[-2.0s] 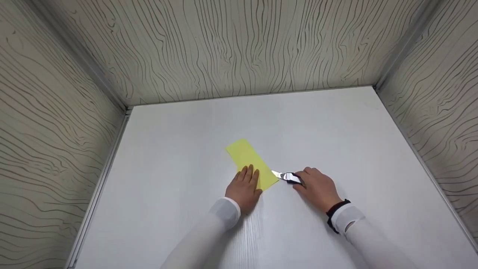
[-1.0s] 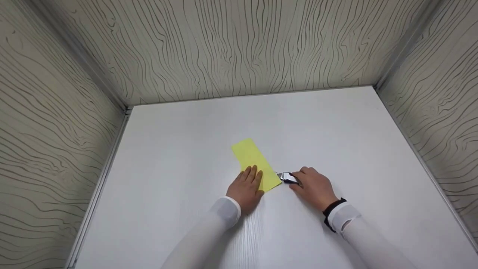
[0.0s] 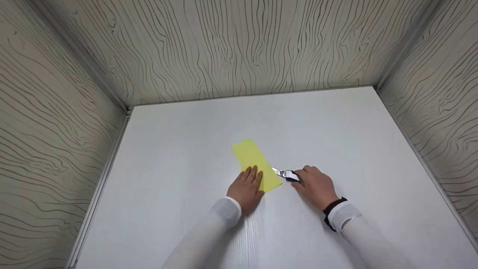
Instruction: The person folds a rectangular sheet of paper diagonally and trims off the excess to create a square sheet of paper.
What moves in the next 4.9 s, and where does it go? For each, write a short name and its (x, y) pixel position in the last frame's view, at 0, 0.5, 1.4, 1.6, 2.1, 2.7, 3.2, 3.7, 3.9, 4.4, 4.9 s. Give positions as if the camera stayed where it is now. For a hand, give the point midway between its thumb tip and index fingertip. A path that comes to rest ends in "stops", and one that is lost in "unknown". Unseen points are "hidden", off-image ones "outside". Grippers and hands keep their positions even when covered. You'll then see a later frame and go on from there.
silver and black utility knife: (291, 176) (289, 176) (287, 175) (287, 174) (289, 173) (285, 171) stops
yellow paper sheet with diagonal crease: (256, 168) (256, 168) hidden hidden hidden hidden hidden (258, 170) (258, 170) (261, 177) (260, 180)
right hand: (299, 186) (298, 187) (296, 185) (296, 185) (297, 183) (293, 182) stops

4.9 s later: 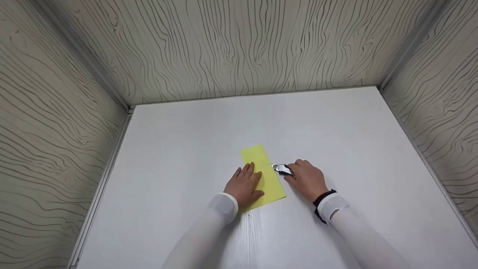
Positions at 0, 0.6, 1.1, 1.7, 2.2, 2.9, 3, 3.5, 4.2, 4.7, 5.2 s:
silver and black utility knife: (285, 170) (285, 169) (287, 168) (283, 166) (283, 165) (286, 163) (286, 163) (281, 161) (282, 158) stops
right hand: (292, 181) (293, 181) (294, 179) (291, 178) (291, 176) (293, 175) (293, 175) (289, 172) (289, 169) stops

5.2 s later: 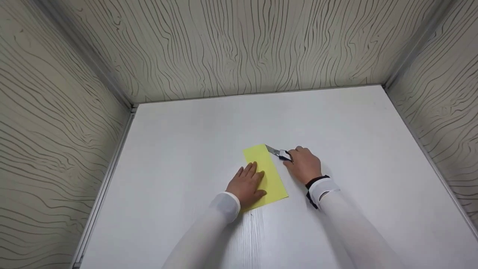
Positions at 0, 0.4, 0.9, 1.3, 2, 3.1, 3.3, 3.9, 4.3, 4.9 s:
silver and black utility knife: (285, 155) (285, 155) (284, 154) (289, 153) (322, 146) (340, 150) (340, 150) (345, 157) stops
right hand: (292, 167) (292, 166) (292, 166) (297, 166) (329, 159) (345, 164) (345, 163) (293, 176) (274, 194) (278, 192)

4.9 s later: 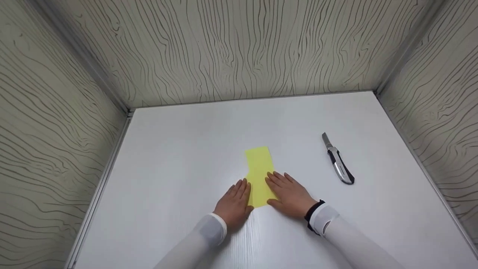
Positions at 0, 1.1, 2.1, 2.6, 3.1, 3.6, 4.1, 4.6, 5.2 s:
yellow paper sheet with diagonal crease: (255, 190) (263, 185) (263, 182) (264, 183) (264, 178) (261, 171) (262, 174) (260, 174) (252, 165)
narrow yellow paper strip: (263, 174) (302, 163) stops
left hand: (256, 202) (256, 200) (260, 192) (260, 187) (252, 177) (247, 177) (244, 178) (240, 179) (235, 170)
right hand: (273, 196) (300, 177) (275, 171) (276, 177) (281, 167) (284, 166) (282, 164) (284, 164) (277, 175)

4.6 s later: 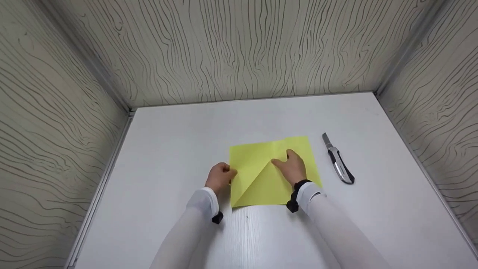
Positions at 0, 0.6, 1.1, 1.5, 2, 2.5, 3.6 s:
yellow paper sheet with diagonal crease: (260, 173) (253, 164) stops
left hand: (240, 178) (235, 169) (238, 162) (258, 186) (255, 190) (255, 191) (244, 200)
right hand: (284, 164) (277, 175) (275, 178) (275, 178) (270, 179) (255, 184) (272, 159)

